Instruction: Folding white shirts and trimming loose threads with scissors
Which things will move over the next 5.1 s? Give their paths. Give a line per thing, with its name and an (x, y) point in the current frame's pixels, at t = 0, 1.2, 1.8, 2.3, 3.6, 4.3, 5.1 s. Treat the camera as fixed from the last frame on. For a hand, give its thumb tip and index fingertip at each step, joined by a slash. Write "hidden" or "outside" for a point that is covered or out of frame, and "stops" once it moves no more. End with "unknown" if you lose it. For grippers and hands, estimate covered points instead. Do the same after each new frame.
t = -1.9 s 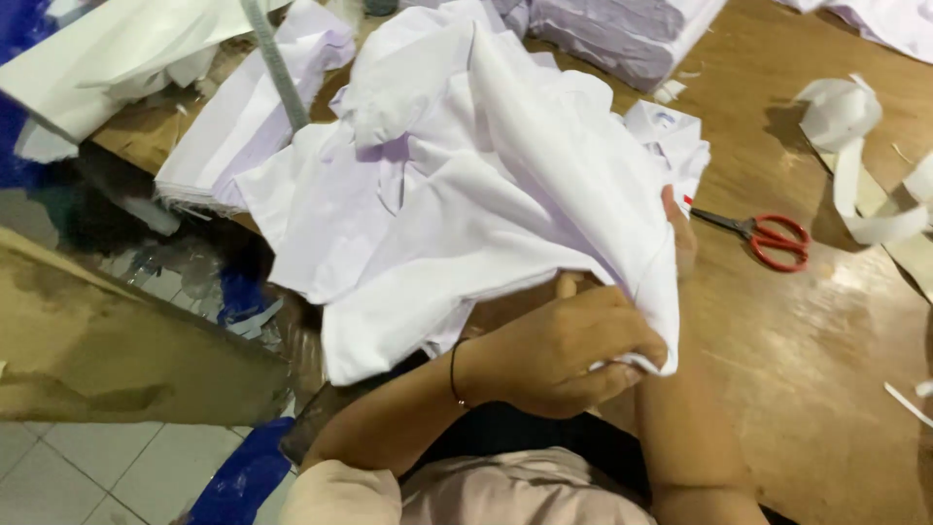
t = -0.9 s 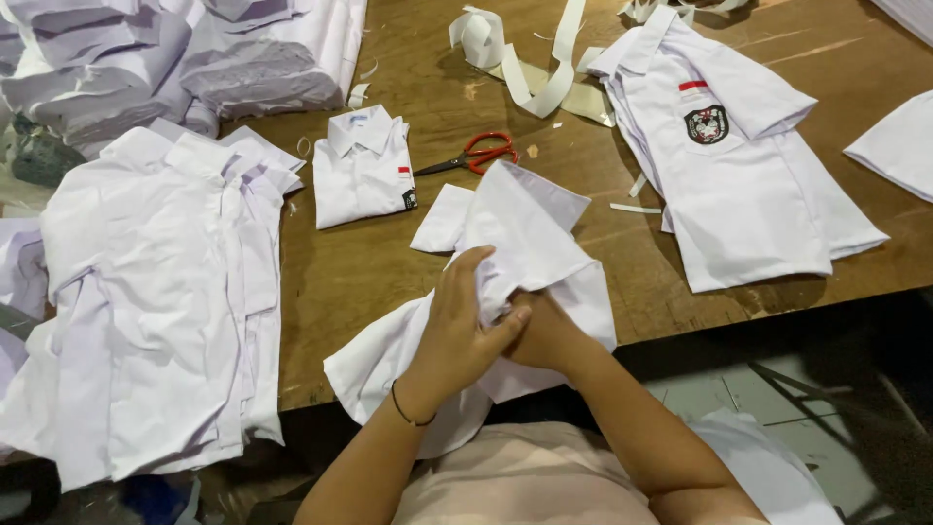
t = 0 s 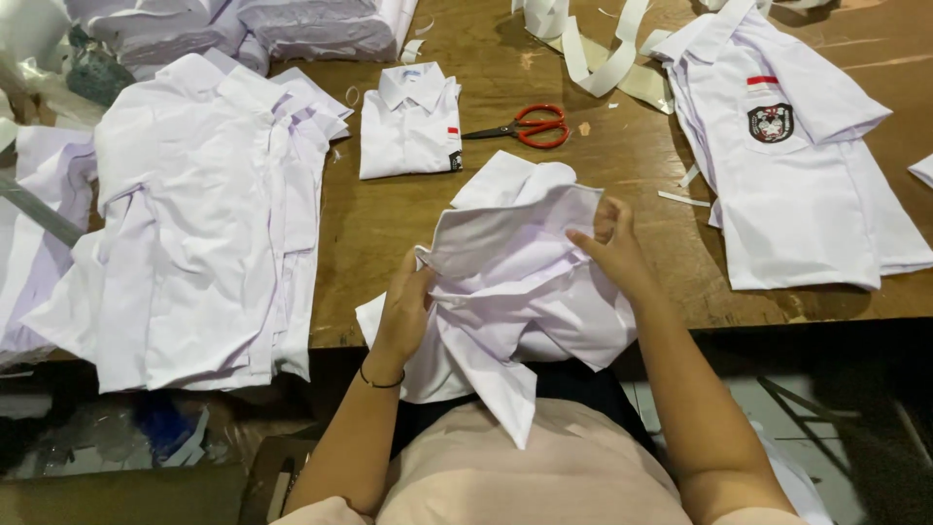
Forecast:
white short-sleeved shirt with badge: (510, 292) (549, 308) (532, 319) (545, 337) (499, 263) (489, 309) (502, 307)
left hand: (429, 275)/(443, 255) (379, 259)/(359, 207) (424, 256)/(396, 222) (560, 273)/(543, 206) (319, 137)/(316, 129) (377, 345)/(387, 315) (437, 250)/(405, 234)
right hand: (569, 232)/(607, 200) (749, 224)/(747, 219) (598, 233)/(601, 230) (559, 256)/(567, 247) (688, 187)/(678, 175) (619, 359)/(611, 339) (623, 297)/(625, 276)

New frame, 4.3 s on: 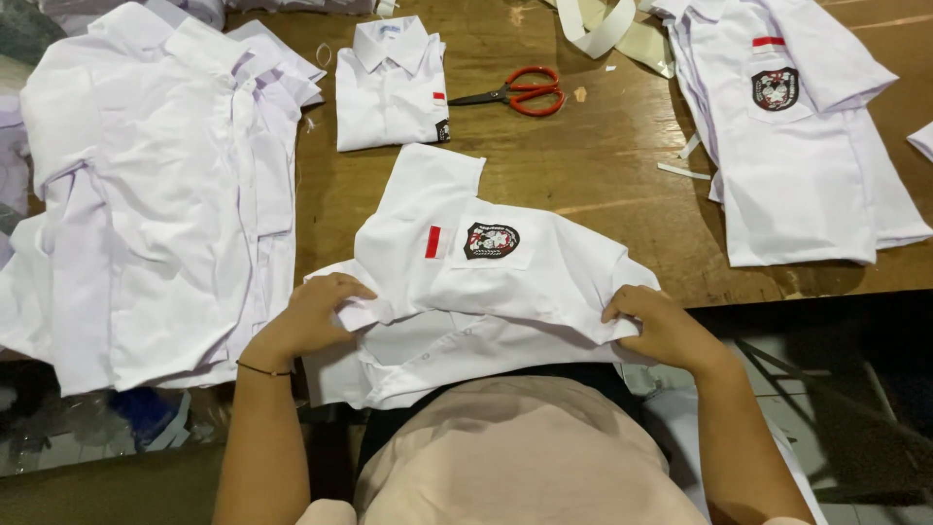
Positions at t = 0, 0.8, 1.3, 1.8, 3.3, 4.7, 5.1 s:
white short-sleeved shirt with badge: (481, 292) (493, 286) (509, 258) (502, 276) (493, 286) stops
left hand: (362, 333)/(372, 299) (423, 227)/(386, 208) (350, 140)/(338, 135) (429, 299)/(427, 249) (381, 197)/(350, 185) (358, 206)/(362, 211) (345, 177)/(347, 180)
right hand: (617, 340)/(609, 320) (618, 274)/(620, 251) (697, 169)/(700, 160) (659, 244)/(677, 213) (648, 219)/(632, 207) (672, 191)/(652, 182) (660, 205)/(662, 190)

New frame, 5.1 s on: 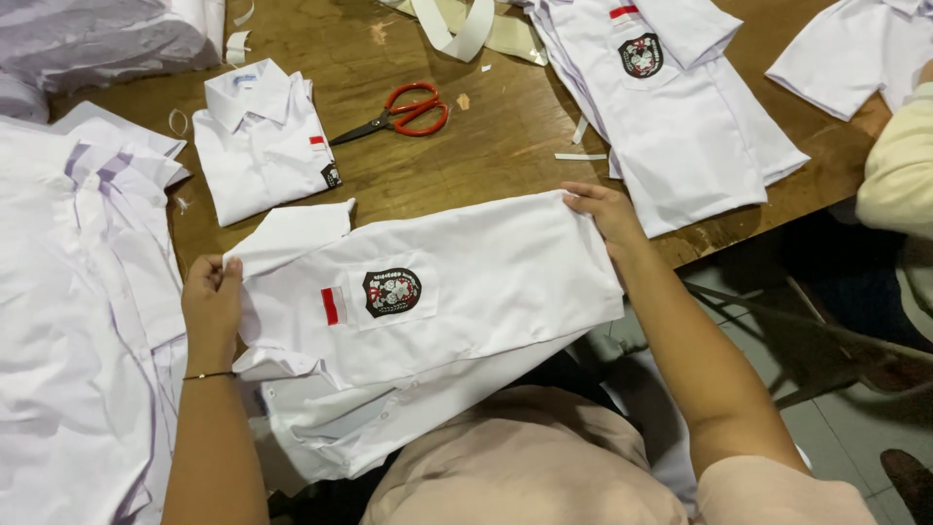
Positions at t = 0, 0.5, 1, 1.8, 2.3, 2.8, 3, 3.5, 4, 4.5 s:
white short-sleeved shirt with badge: (430, 328) (413, 313) (412, 311) (402, 312) (393, 316) (394, 312) (393, 312) (395, 319) stops
left hand: (230, 261)/(234, 263) (219, 260)/(204, 249) (240, 268)/(242, 244) (456, 271)/(448, 242) (467, 271)/(450, 245) (463, 272)/(444, 240) (453, 264)/(419, 229) (460, 276)/(414, 230) (459, 281)/(422, 232) (466, 366)/(465, 329)
right hand: (565, 201)/(564, 185) (561, 169)/(563, 151) (546, 183)/(545, 166) (481, 231)/(486, 219) (483, 204)/(485, 202) (467, 176)/(464, 133) (444, 196)/(442, 197) (446, 210)/(436, 210) (446, 259)/(442, 249) (486, 297)/(483, 284)

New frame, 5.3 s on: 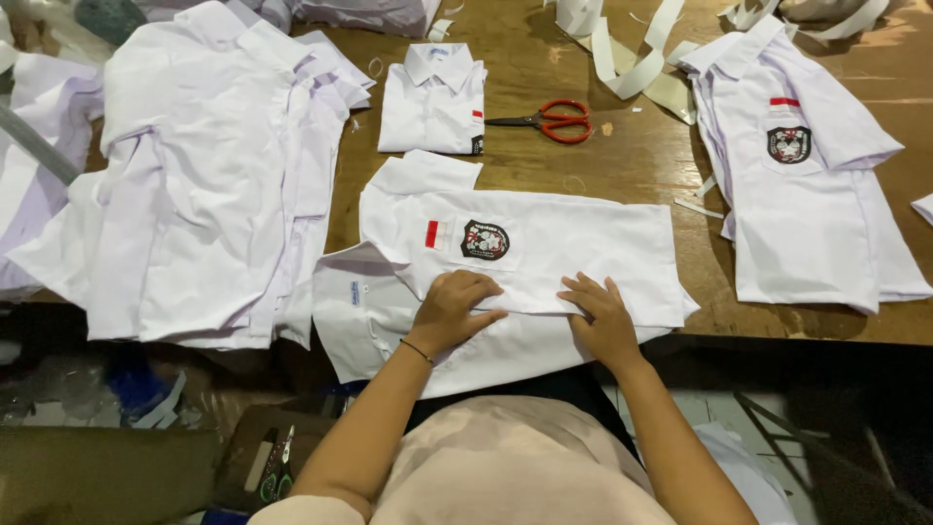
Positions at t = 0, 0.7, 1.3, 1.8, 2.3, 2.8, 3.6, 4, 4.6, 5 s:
white short-sleeved shirt with badge: (503, 277) (494, 289) (494, 291) (490, 292) (489, 293) (493, 285) (498, 259) (498, 261) (494, 265) (506, 264)
left hand: (505, 314)/(498, 294) (499, 317)/(494, 307) (494, 315)/(491, 311) (495, 315)/(490, 310) (496, 318)/(491, 314) (498, 317)/(493, 310) (463, 262)/(468, 259) (397, 150)/(388, 142) (396, 240)/(356, 180) (369, 194)/(367, 216)
right hand: (575, 315)/(558, 297) (573, 318)/(553, 301) (571, 318)/(553, 302) (571, 318)/(554, 304) (567, 318)/(552, 305) (569, 319)/(553, 302) (565, 300)/(560, 289) (594, 224)/(596, 200) (624, 217)/(630, 214) (659, 197)/(671, 199)

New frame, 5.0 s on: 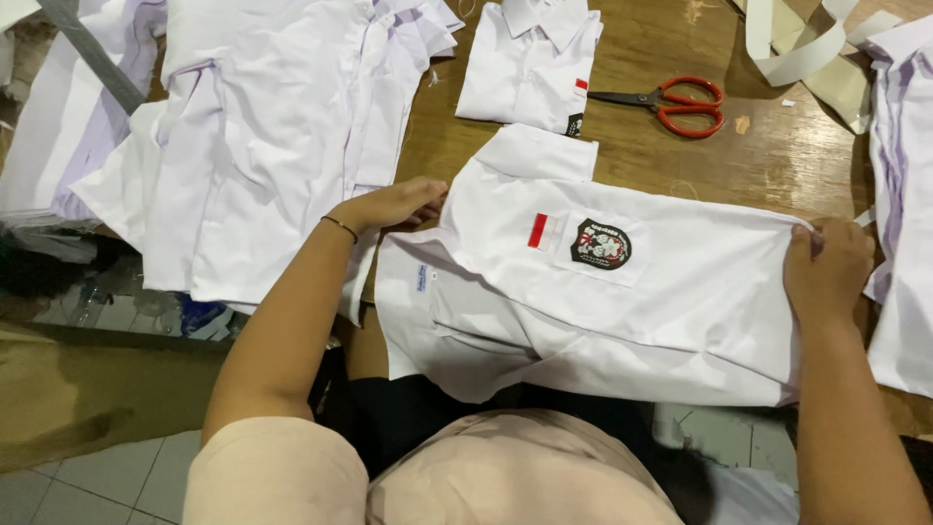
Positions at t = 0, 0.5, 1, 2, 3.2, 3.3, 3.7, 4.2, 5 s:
red-handled scissors: (657, 102) (657, 102) (657, 102) (657, 102) (657, 102) (657, 102) (657, 102) (666, 99) (723, 139)
left hand: (449, 183)/(443, 209) (397, 221)/(430, 226) (391, 235)/(427, 237) (509, 165)/(509, 146) (651, 278)/(648, 225) (653, 278)/(648, 226) (685, 232)/(687, 202) (706, 120)/(694, 113) (728, 176)/(725, 147)
right hand: (801, 230)/(817, 236) (817, 229)/(831, 227) (773, 245)/(829, 223) (708, 334)/(696, 317) (723, 183)/(731, 188) (709, 186)/(723, 177) (698, 138)/(704, 132) (703, 109)/(698, 81) (723, 171)/(751, 150)

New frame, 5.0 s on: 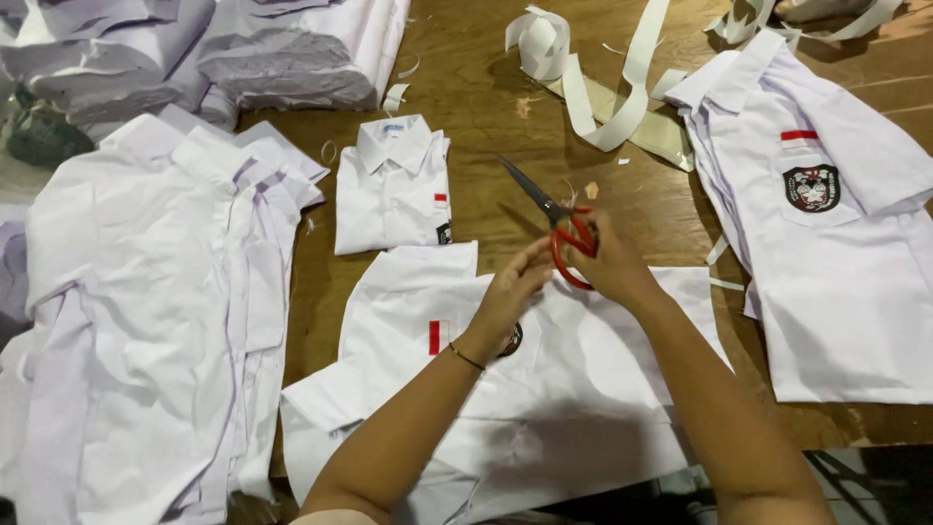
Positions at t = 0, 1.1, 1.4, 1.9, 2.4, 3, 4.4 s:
red-handled scissors: (558, 222) (560, 358) (566, 355) (574, 369) (579, 372) (581, 369) (593, 364)
left hand: (554, 269)/(550, 238) (474, 370)/(479, 365) (471, 367)/(477, 364) (441, 371)/(444, 347) (472, 416)/(475, 398) (485, 436)/(484, 432) (505, 278)/(503, 274)
right hand: (560, 256)/(578, 230) (552, 391)/(574, 376) (560, 387)/(579, 371) (568, 396)/(577, 377) (579, 401)/(589, 381) (586, 402)/(591, 379) (583, 388)/(602, 375)

